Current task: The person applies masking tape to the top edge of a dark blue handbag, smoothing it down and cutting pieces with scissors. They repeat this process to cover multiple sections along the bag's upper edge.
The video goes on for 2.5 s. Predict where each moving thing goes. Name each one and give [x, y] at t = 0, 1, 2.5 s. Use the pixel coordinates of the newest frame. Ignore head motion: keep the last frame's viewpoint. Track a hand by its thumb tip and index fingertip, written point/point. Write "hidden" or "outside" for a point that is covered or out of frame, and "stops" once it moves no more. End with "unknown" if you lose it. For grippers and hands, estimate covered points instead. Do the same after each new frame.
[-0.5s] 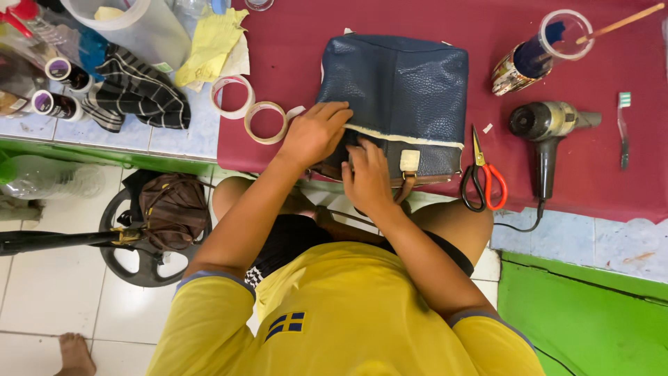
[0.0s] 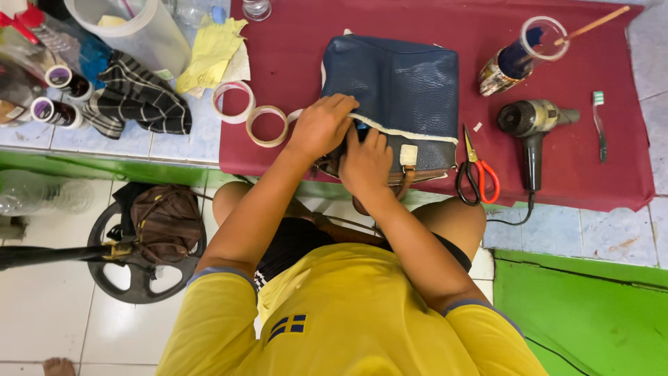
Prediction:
clear plastic bottle with blue cap: [360, 127] [364, 138] [351, 139]
right hand: [346, 156]/[351, 127] [374, 143]/[396, 119] [356, 151]/[350, 148]

